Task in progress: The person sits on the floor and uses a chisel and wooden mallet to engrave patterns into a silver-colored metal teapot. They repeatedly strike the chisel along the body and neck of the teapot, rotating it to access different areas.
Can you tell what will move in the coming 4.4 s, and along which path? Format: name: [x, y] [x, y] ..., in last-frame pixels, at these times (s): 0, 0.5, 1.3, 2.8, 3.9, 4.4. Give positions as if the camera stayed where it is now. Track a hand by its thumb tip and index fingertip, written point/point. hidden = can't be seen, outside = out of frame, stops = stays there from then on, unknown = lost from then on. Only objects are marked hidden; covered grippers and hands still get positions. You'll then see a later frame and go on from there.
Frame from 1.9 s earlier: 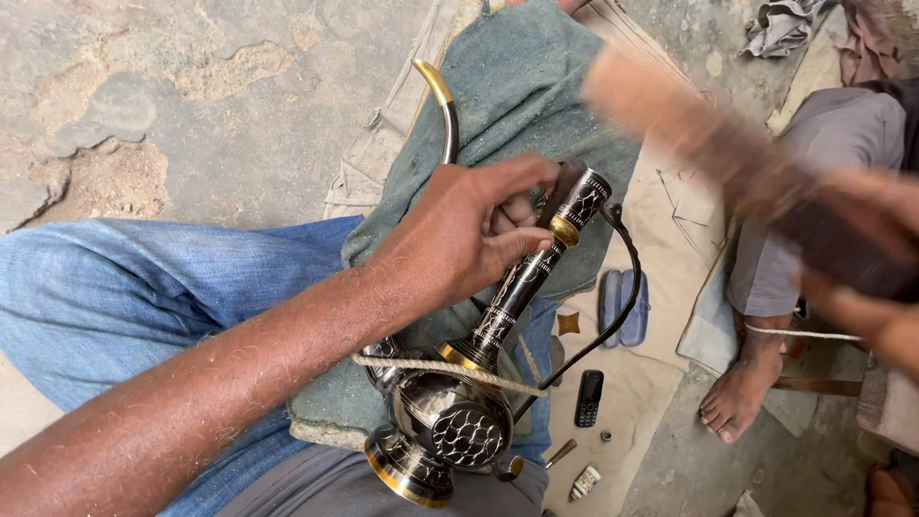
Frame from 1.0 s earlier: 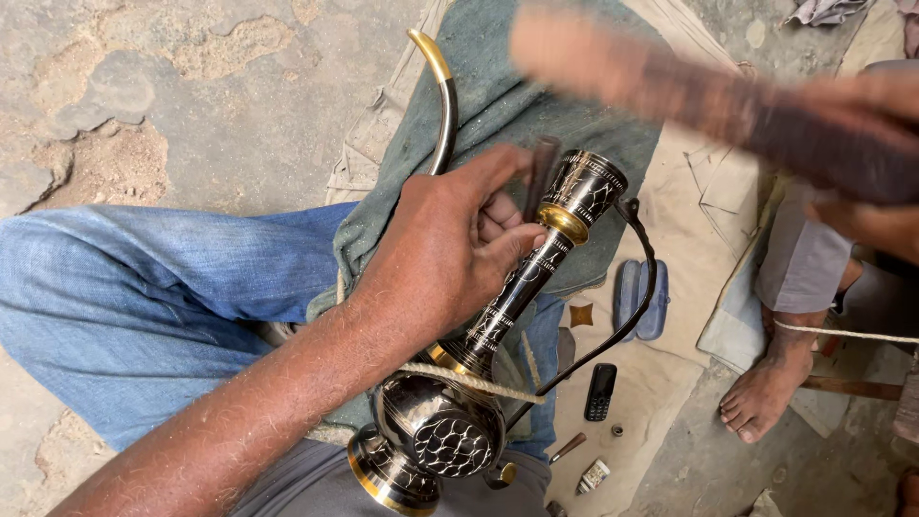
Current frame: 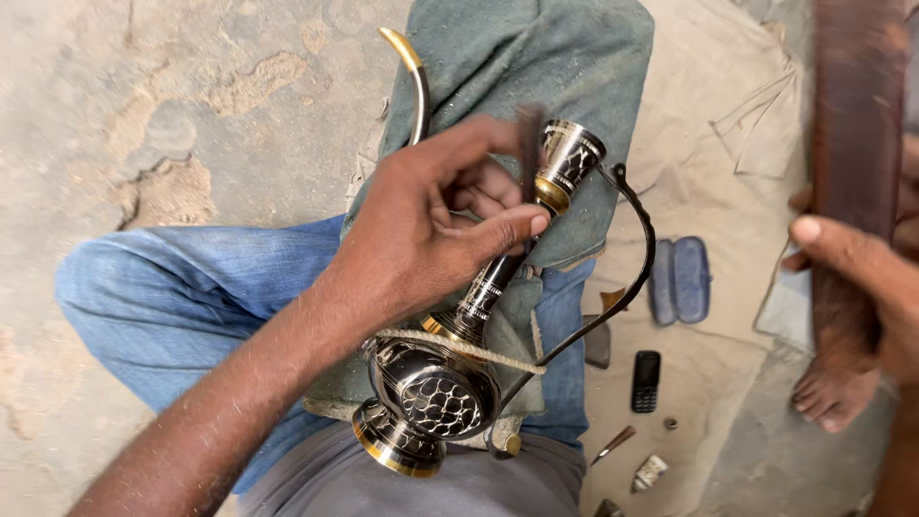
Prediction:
wooden mallet stick: [857, 158] [624, 355] [599, 370] [607, 207] [691, 274] [656, 297]
small metal chisel: [528, 152] [568, 285] [558, 329] [493, 232] [534, 254] [546, 262]
left hand: [535, 222]/[536, 167] [557, 243]/[603, 256] [548, 285]/[521, 314] [487, 281]/[494, 215] [508, 294]/[531, 249] [512, 290]/[540, 247]
right hand: [779, 240]/[813, 174] [552, 407]/[585, 375] [517, 410]/[538, 402] [649, 275]/[651, 233] [622, 354]/[645, 337] [596, 375]/[606, 334]

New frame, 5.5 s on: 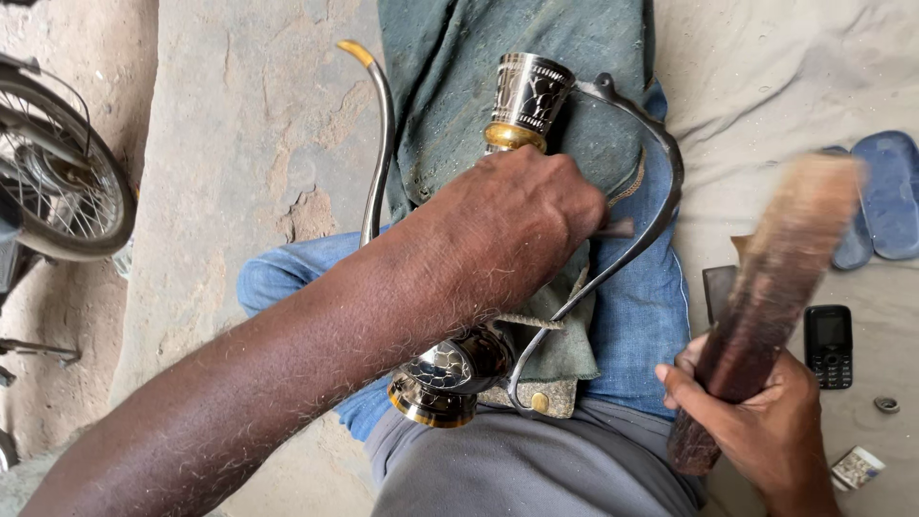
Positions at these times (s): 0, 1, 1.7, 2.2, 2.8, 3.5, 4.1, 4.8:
wooden mallet stick: [761, 309] [786, 259] [752, 263] [854, 224] [820, 101] outside outside [830, 223]
small metal chisel: [610, 228] [590, 141] [631, 160] [600, 158] [566, 150] [540, 183] [477, 157] [577, 141]
left hand: [561, 220]/[559, 226] [563, 162]/[609, 102] [584, 154]/[574, 170] [546, 154]/[620, 125] [539, 202]/[578, 119] [515, 227]/[558, 150] [483, 195]/[498, 147] [545, 187]/[579, 128]
right hand: [667, 382]/[684, 365] [684, 366]/[711, 300] [687, 354]/[710, 300] [719, 352]/[747, 307] [787, 270]/[821, 216] [775, 251]/[823, 176] [759, 305]/[816, 242] [728, 331]/[756, 263]

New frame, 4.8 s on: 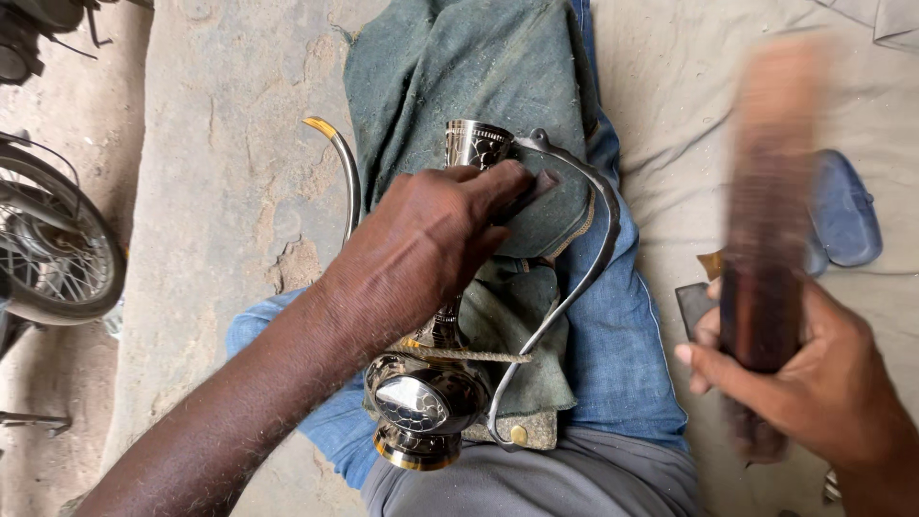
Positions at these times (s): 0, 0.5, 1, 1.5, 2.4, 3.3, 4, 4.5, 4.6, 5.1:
wooden mallet stick: [768, 244] [666, 263] [704, 311] [715, 327] [752, 309] [732, 217] [610, 146] [604, 219] [616, 175] [589, 192]
small metal chisel: [528, 192] [534, 209] [556, 222] [564, 227] [552, 238] [497, 190] [450, 192] [423, 202] [418, 204] [448, 223]
left hand: [505, 235]/[529, 181] [476, 209]/[526, 189] [516, 212]/[544, 217] [524, 223]/[523, 226] [531, 211]/[536, 224] [485, 228]/[503, 174] [456, 238]/[445, 181] [452, 237]/[427, 191] [445, 238]/[417, 189] [459, 249]/[440, 204]
right hand: [694, 351]/[710, 285] [677, 358]/[693, 311] [646, 389]/[661, 347] [640, 406]/[651, 370] [651, 387]/[668, 364] [684, 331]/[726, 256] [678, 242]/[643, 138] [712, 256]/[704, 163] [715, 267]/[724, 163] [646, 302]/[673, 251]

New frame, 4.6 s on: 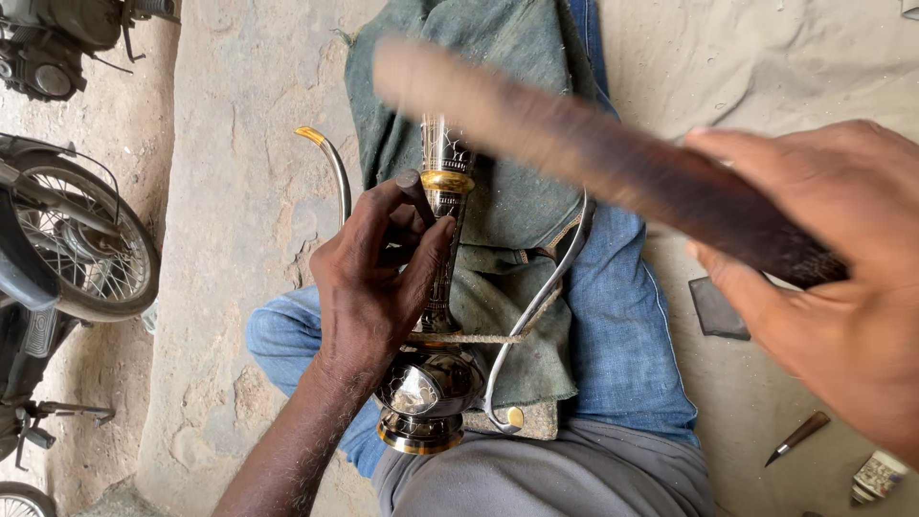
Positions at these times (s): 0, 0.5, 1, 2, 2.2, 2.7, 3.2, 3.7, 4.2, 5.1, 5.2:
wooden mallet stick: [610, 161] [586, 180] [646, 206] [808, 235] [812, 213] [592, 133] [536, 145] [528, 132] [501, 119] [490, 195] [488, 194]
small metal chisel: [419, 198] [448, 215] [497, 197] [462, 171] [453, 169] [480, 178] [467, 188] [447, 184] [411, 203] hidden hidden
left hand: [447, 231]/[418, 183] [460, 241]/[439, 197] [482, 234]/[492, 181] [458, 217]/[463, 164] [453, 218]/[449, 168] [468, 218]/[479, 157] [458, 233]/[460, 174] [449, 228]/[438, 166] [435, 236]/[406, 191] [437, 237]/[405, 200] [436, 238]/[405, 199]
right hand: [715, 251]/[718, 144] [647, 289]/[673, 236] [683, 296]/[698, 273] [717, 301]/[747, 264] [691, 297]/[723, 234] [644, 235]/[638, 137] [632, 222]/[614, 119] [632, 205]/[602, 109] [646, 204]/[614, 116] [644, 293]/[636, 179] [645, 292]/[638, 183]

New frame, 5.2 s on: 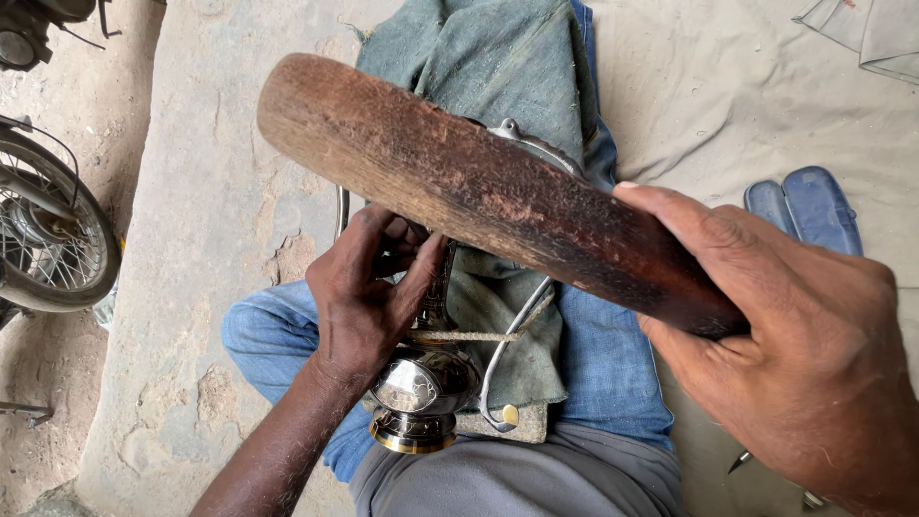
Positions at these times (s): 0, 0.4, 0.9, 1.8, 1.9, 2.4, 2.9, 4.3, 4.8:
wooden mallet stick: [503, 198] [540, 250] [561, 233] [794, 214] [787, 261] [758, 169] [738, 290] [764, 333] [701, 275]
small metal chisel: hidden hidden [402, 266] [441, 191] [444, 192] [494, 209] [534, 245] [534, 224] [528, 229]
left hand: [441, 239]/[414, 198] [437, 255]/[418, 224] [438, 251]/[418, 251] [452, 241]/[443, 175] [456, 239]/[443, 173] [475, 243]/[493, 191] [473, 246]/[534, 222] [495, 226]/[532, 208] [492, 222]/[535, 202]
right hand: [646, 300]/[650, 196] [659, 293]/[619, 166] [693, 308]/[698, 208] [682, 322]/[708, 267] [687, 293]/[715, 246] [665, 282]/[686, 242] [644, 364]/[668, 343] [665, 372]/[685, 347] [646, 373]/[667, 343]

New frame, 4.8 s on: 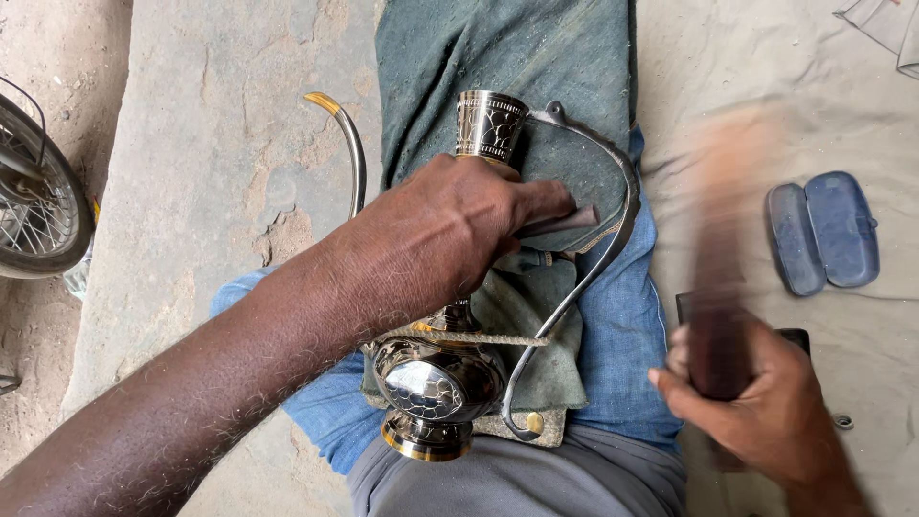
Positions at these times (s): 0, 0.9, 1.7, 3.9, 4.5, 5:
wooden mallet stick: [725, 280] [818, 183] [722, 325] hidden hidden hidden
small metal chisel: [557, 224] [525, 203] [556, 194] hidden [333, 291] [297, 222]
left hand: [519, 215]/[566, 195] [504, 244]/[525, 188] [509, 226]/[549, 178] unknown
right hand: [660, 377]/[683, 348] [711, 313]/[733, 283] [650, 379]/[663, 359] unknown

